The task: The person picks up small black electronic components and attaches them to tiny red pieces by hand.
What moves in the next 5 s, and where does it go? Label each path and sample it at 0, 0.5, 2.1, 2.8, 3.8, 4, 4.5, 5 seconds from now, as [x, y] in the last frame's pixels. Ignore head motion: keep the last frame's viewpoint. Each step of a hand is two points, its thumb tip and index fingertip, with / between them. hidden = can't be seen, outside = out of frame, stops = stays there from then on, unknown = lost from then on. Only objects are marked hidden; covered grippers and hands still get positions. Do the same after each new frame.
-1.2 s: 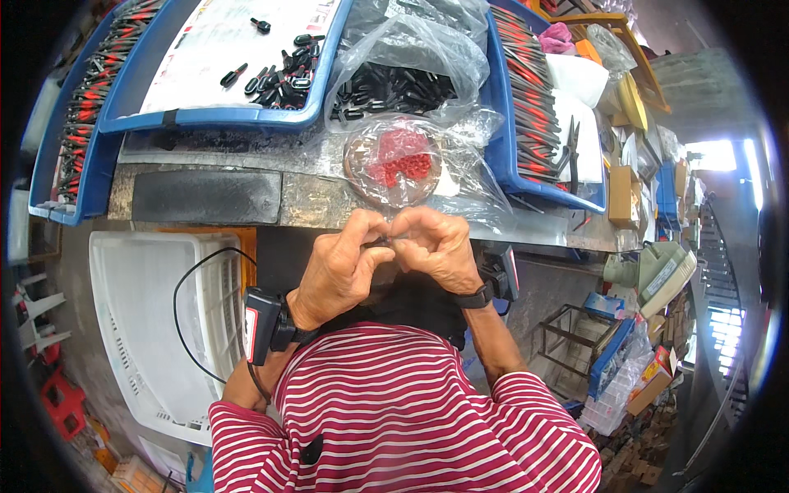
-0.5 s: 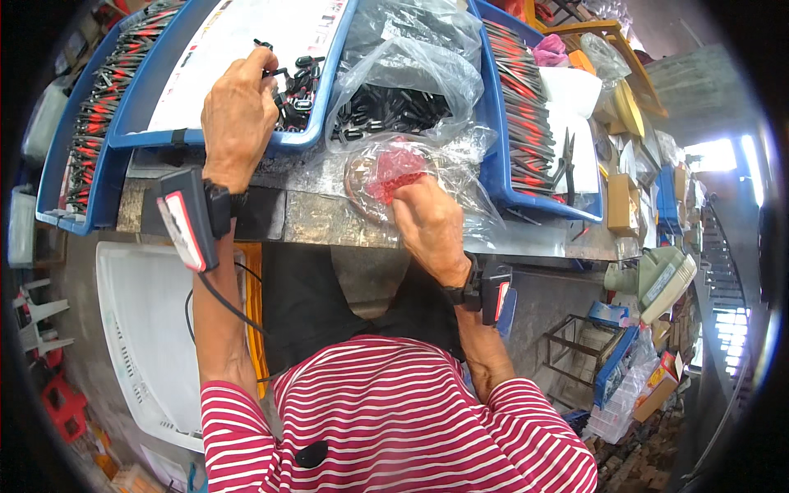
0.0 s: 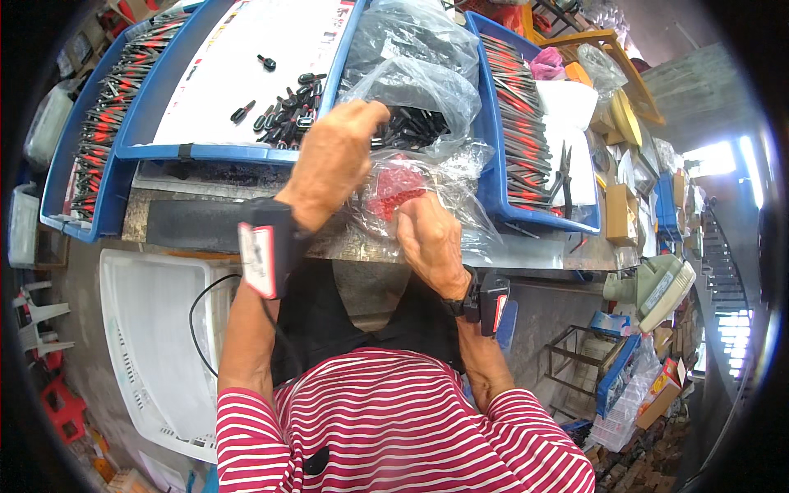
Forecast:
small black electronic component: hidden hidden [389, 228] [392, 234] [393, 228] [395, 225] [383, 231] [372, 245]
tiny red piece: hidden hidden hidden hidden hidden hidden [405, 220] [397, 241]
left hand: [357, 126]/[375, 114] [374, 141]/[381, 132] [386, 237]/[380, 224] [393, 246]/[393, 233] [402, 237]/[404, 209] [396, 233]/[399, 208] [388, 235]/[392, 218] [380, 254]/[381, 233]
right hand: [406, 216]/[409, 213] [412, 214]/[413, 212] [416, 214]/[416, 209] [408, 233]/[414, 217] [405, 228]/[414, 214] [403, 237]/[412, 212] [420, 225]/[416, 217] [406, 240]/[405, 230]

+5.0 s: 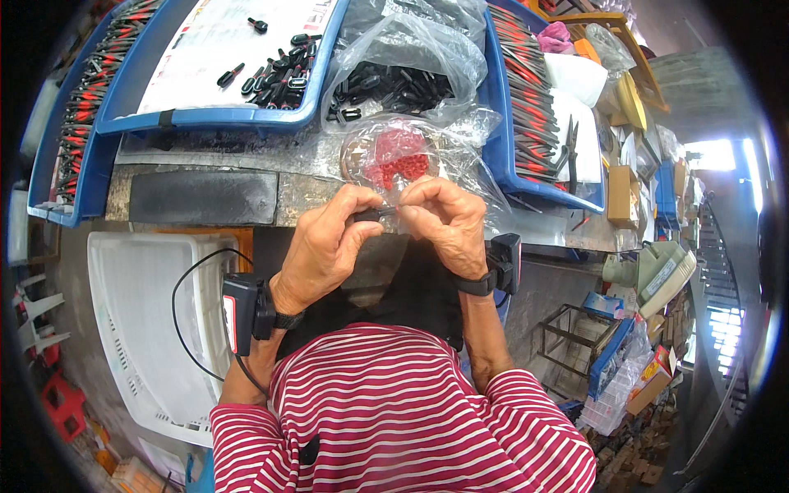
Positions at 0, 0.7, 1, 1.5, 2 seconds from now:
small black electronic component: [369, 214] [373, 234] [335, 175] hidden hidden
tiny red piece: [396, 210] [385, 230] hidden hidden hidden
left hand: [377, 223]/[378, 201] [382, 239]/[379, 217] [345, 179]/[344, 156] [260, 74]/[258, 63] [357, 114]/[369, 104]
right hand: [405, 209]/[405, 198] [386, 236]/[383, 223] [403, 200]/[403, 187] [395, 189]/[399, 184] [394, 187]/[400, 183]

